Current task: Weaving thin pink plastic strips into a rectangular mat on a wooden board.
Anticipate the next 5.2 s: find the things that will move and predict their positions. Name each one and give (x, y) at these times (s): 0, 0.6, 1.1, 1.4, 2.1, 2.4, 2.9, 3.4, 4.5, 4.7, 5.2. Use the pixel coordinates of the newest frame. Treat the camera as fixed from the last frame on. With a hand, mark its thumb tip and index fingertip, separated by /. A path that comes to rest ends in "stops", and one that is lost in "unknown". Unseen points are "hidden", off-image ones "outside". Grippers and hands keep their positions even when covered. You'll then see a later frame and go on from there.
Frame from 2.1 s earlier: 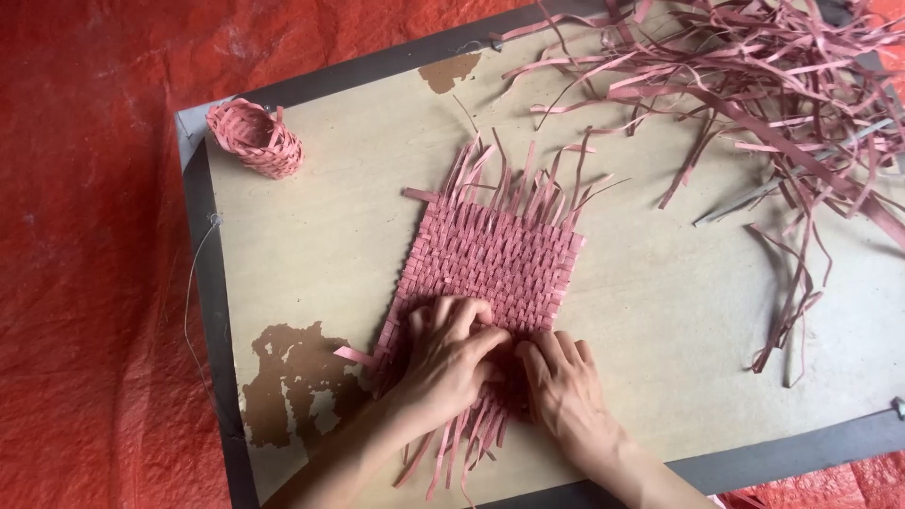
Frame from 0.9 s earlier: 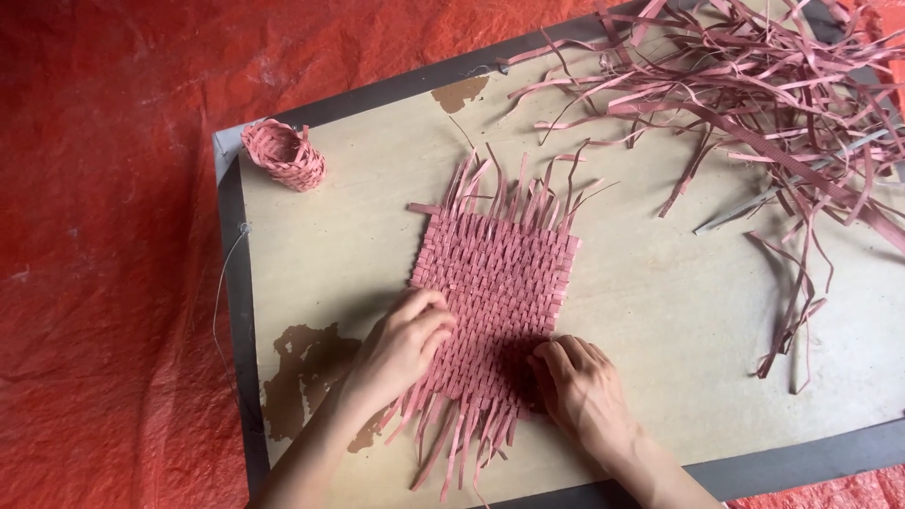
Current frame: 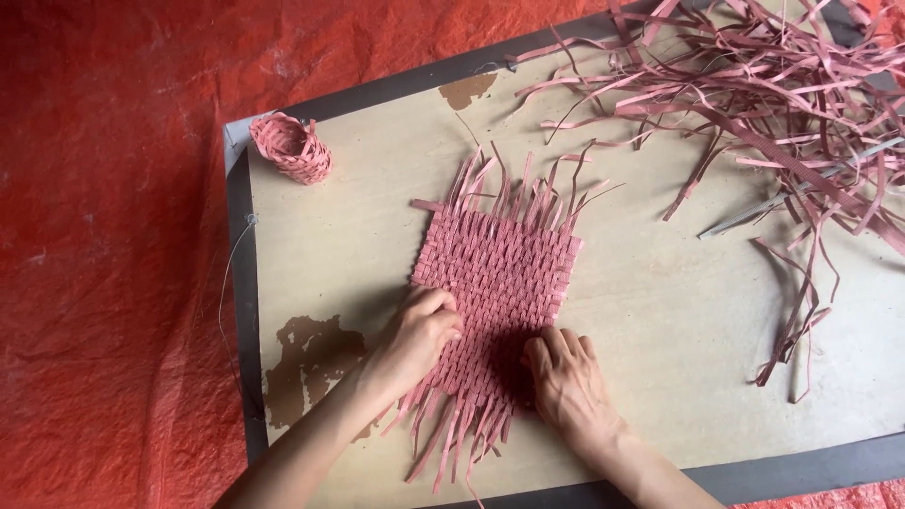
left hand: (460, 331)/(455, 332) (457, 348)/(459, 335) (458, 351)/(457, 331) (454, 343)/(457, 330) (454, 355)/(455, 330) (450, 341)/(456, 327) (446, 324)/(448, 334) (447, 318)/(445, 328) (453, 349)/(447, 330) (449, 351)/(448, 330) (452, 369)/(459, 330)
right hand: (541, 353)/(534, 355) (533, 357)/(544, 361) (536, 351)/(536, 355) (536, 365)/(535, 355) (551, 361)/(524, 348) (541, 361)/(523, 357) (542, 362)/(522, 359) (539, 362)/(523, 357) (536, 351)/(515, 353) (542, 341)/(531, 359) (540, 353)/(523, 345)

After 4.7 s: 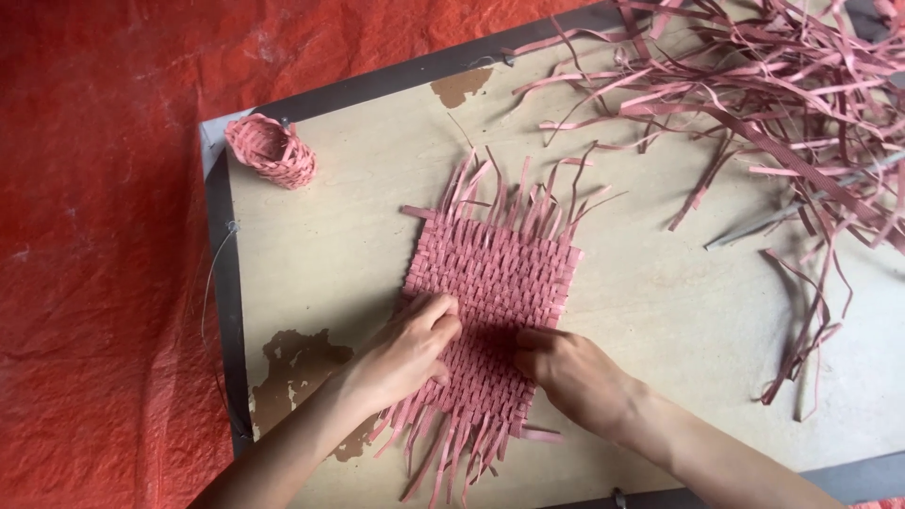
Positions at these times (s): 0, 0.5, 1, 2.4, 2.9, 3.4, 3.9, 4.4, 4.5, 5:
pink woven mat: (478, 320) (477, 319) (480, 322) (478, 319) (478, 319) (478, 319) (474, 324) (474, 316) (472, 313) (469, 343)
left hand: (443, 365)/(442, 345) (446, 384)/(453, 344) (485, 439)/(515, 384) (309, 404)/(290, 384) (313, 411)/(305, 392) (297, 435)/(295, 419) (338, 441)/(337, 447) (414, 354)/(390, 316) (411, 379)/(416, 350) (441, 455)/(414, 386)
right hand: (540, 356)/(528, 375) (537, 367)/(520, 358) (531, 375)/(517, 375) unknown

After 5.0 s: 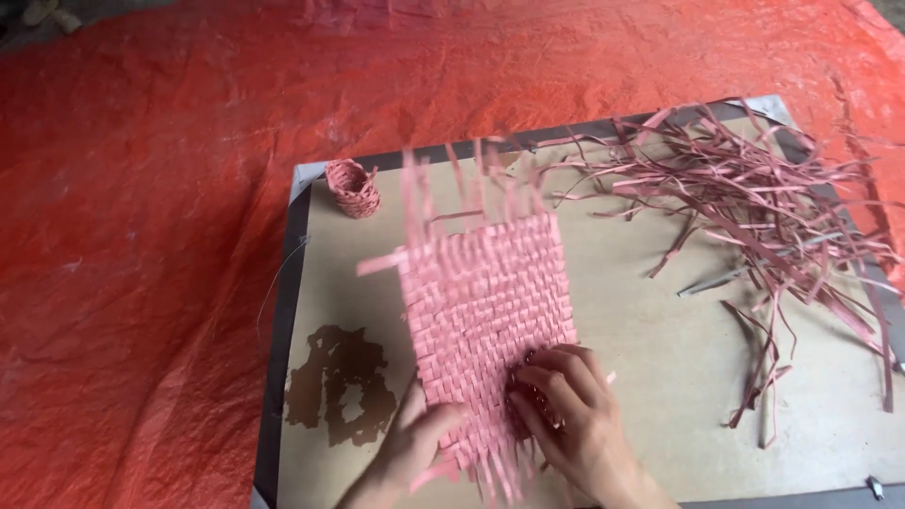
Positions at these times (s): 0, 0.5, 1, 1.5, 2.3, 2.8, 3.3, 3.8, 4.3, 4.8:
pink woven mat: (492, 336) (478, 332) (461, 341) (460, 343) (453, 348) (461, 339) (458, 338) (476, 339) stops
left hand: (467, 408)/(443, 370) (502, 399)/(466, 387) (503, 405)/(484, 373) (505, 401)/(497, 385) (466, 390)/(469, 378) (478, 395)/(484, 423) (474, 394)/(469, 439) (479, 395)/(483, 412) (477, 392)/(478, 409) (477, 393)/(466, 420)
right hand: (514, 395)/(521, 373) (535, 390)/(533, 374) (525, 396)/(529, 382) (532, 384)/(539, 382) (554, 326)/(551, 305) (543, 333)/(549, 308) (550, 322)/(542, 314) (575, 340)/(579, 339) (566, 333)/(571, 332) (576, 339)/(565, 335)

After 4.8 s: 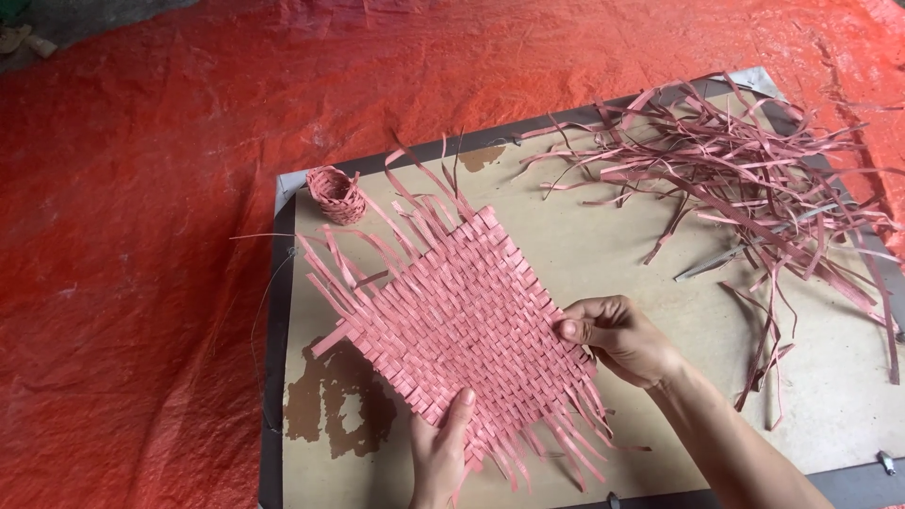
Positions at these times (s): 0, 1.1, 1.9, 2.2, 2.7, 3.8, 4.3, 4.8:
left hand: (469, 393)/(460, 421) (473, 393)/(467, 403) (477, 396)/(450, 447) (474, 391)/(440, 438) stops
right hand: (566, 330)/(555, 327) (566, 334)/(573, 353) (575, 352)/(574, 352) (579, 349)/(572, 354) (573, 366)/(581, 367) (572, 351)/(561, 355) (575, 359)/(581, 372) (570, 364)/(575, 372)

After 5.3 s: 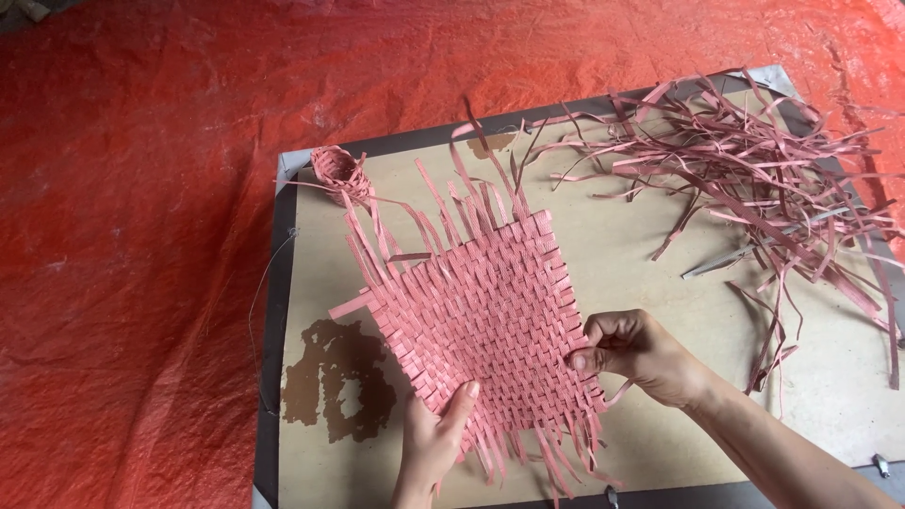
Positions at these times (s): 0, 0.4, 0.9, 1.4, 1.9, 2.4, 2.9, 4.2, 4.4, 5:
left hand: (476, 385)/(447, 440) (473, 380)/(436, 417) (475, 382)/(441, 428) (479, 384)/(442, 438) (472, 382)/(439, 407) (470, 383)/(439, 401) (474, 388)/(443, 393) (490, 391)/(451, 432) stops
right hand: (574, 365)/(587, 366) (589, 355)/(575, 363) (578, 353)/(571, 358) (575, 351)/(581, 359) (583, 354)/(585, 361) (586, 348)/(583, 360) (581, 352)/(573, 364) (587, 332)/(583, 333) (575, 341)/(573, 325) (570, 334)/(567, 334)

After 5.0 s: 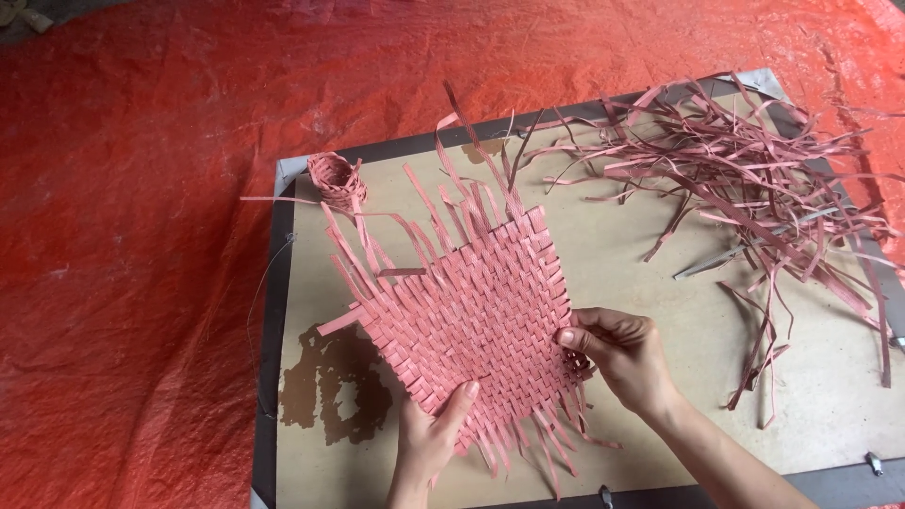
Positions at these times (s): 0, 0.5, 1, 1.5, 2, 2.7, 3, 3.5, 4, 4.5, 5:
pink woven mat: (478, 328) (475, 328) (481, 320) (505, 326) (493, 332) (492, 338) (494, 338) (496, 337) (498, 342) (502, 344) (515, 350)
left hand: (473, 386)/(442, 435) (472, 383)/(438, 430) (470, 388)/(444, 420) (458, 384)/(450, 411) (427, 363)/(408, 327) (435, 364)/(407, 309) (439, 357)/(414, 309) (437, 353)/(414, 312) (437, 356)/(415, 314) (442, 358)/(420, 315) (451, 362)/(428, 316)
right hand: (561, 334)/(558, 334) (564, 333)/(562, 327) (578, 320)/(570, 321) (602, 319)/(602, 312) (588, 354)/(580, 348) (582, 307)/(586, 259) (552, 308)/(557, 265) (552, 300)/(556, 269) (561, 296)/(573, 262) (567, 291)/(574, 263) (580, 281)/(581, 292)

